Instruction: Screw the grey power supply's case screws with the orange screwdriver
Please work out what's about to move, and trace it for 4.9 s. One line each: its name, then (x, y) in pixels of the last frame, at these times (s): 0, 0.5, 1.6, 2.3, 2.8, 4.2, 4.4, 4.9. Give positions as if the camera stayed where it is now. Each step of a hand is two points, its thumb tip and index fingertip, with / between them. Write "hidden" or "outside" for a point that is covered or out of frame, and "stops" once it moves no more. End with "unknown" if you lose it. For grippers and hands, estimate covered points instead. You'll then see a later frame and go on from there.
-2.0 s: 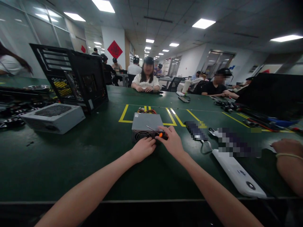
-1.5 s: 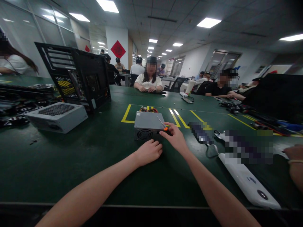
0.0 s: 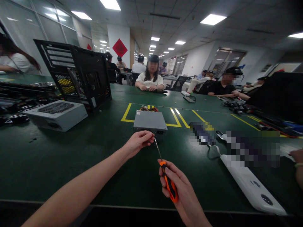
orange and black screwdriver: (166, 175) (162, 176) (162, 162) (162, 159) (167, 150) (164, 150) (164, 151) (166, 150)
left hand: (152, 134)/(153, 136) (153, 136)/(153, 140) (153, 140)/(154, 141) (152, 140)/(154, 140) (148, 138)/(151, 138) (148, 139)/(149, 138) (147, 139)/(149, 138) (151, 146)/(150, 144)
right hand: (165, 167)/(160, 162) (160, 169)/(157, 164) (160, 153)/(160, 153) (160, 154)/(160, 151) (169, 152)/(169, 149) (163, 159)/(159, 159) (163, 159)/(159, 161) (166, 157)/(162, 159)

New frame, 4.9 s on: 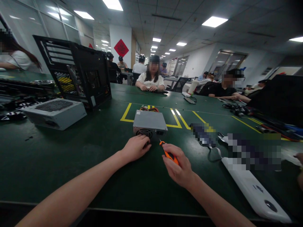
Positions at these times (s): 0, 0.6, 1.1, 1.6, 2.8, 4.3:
left hand: (150, 146)/(149, 144) (149, 147)/(148, 146) (148, 141)/(148, 142) (148, 142)/(148, 141) (148, 142)/(153, 140) (151, 143)/(156, 134)

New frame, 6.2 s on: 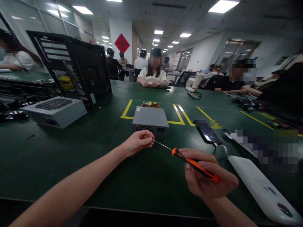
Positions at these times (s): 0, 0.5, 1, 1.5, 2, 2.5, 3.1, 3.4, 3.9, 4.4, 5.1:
orange and black screwdriver: (187, 160) (183, 162) (176, 167) (183, 149) (180, 147) (178, 147) (179, 150) (179, 149) (178, 157) (178, 155) (178, 149)
left hand: (153, 140)/(153, 138) (152, 138)/(152, 137) (152, 138)/(154, 136) (155, 139)/(158, 139) (156, 141)/(158, 140) (157, 143)/(159, 140) (155, 143)/(161, 133) (158, 142)/(163, 130) (156, 142)/(162, 131) (156, 143)/(163, 131) (157, 144)/(167, 134)
right hand: (187, 165)/(206, 161) (183, 168)/(191, 171) (175, 174)/(176, 183) (182, 157)/(182, 162) (179, 155)/(178, 157) (175, 155)/(175, 156) (178, 156)/(178, 154) (178, 157)/(178, 153) (173, 163)/(174, 161) (175, 162)/(176, 156) (176, 155)/(172, 155)

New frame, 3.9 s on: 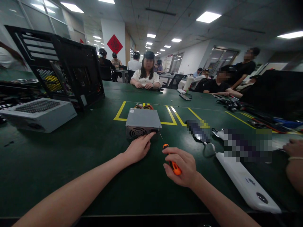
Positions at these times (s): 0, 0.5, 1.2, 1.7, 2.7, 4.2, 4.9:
orange and black screwdriver: (170, 156) (171, 155) (170, 148) (173, 148) (170, 149) (170, 146) (172, 148)
left hand: (150, 143)/(155, 132) (149, 144)/(156, 132) (150, 145)/(160, 134) (149, 144)/(159, 133) (149, 144)/(159, 133) (150, 144)/(159, 133) (150, 150)/(158, 141)
right hand: (165, 163)/(167, 160) (168, 162)/(168, 156) (169, 155)/(165, 155) (170, 155)/(166, 155) (168, 155)/(163, 156) (171, 155)/(168, 153) (166, 125)/(166, 124)

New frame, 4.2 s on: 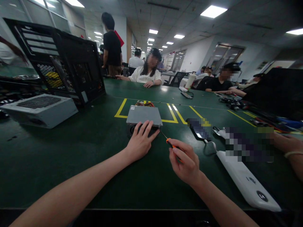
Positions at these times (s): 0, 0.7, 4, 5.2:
orange and black screwdriver: (171, 144) (173, 145) (148, 196) (174, 142)
grey power supply with coloured cables: (144, 120) (142, 123) (103, 170) (148, 121)
left hand: (151, 141)/(160, 130) (151, 147)/(159, 138) unknown
right hand: (171, 152)/(169, 150) (167, 122)/(167, 122) (140, 193)/(143, 160) (163, 126)/(162, 121)

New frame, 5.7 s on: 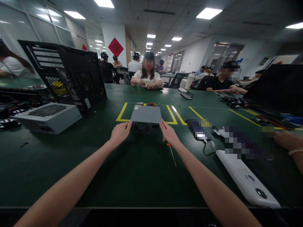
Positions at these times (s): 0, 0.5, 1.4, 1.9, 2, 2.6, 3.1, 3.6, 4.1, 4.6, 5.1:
orange and black screwdriver: (169, 144) (168, 147) (172, 137) (169, 136) (171, 136) (174, 138) (183, 146) (174, 148) (170, 141) stops
left hand: (132, 121)/(130, 130) (129, 127)/(132, 125) (147, 138)/(150, 138) (145, 133)/(149, 134) (142, 131)/(147, 132) (138, 132)/(142, 131) (137, 139)/(143, 138) (136, 135)/(141, 134) (141, 139)/(140, 138) stops
right hand: (160, 122)/(161, 119) (160, 125)/(159, 123) (173, 118)/(170, 123) (175, 119)/(170, 123) (178, 119)/(174, 123) (177, 126)/(171, 136) (186, 148)/(176, 141) (179, 142)/(169, 154) (173, 129)/(167, 146) stops

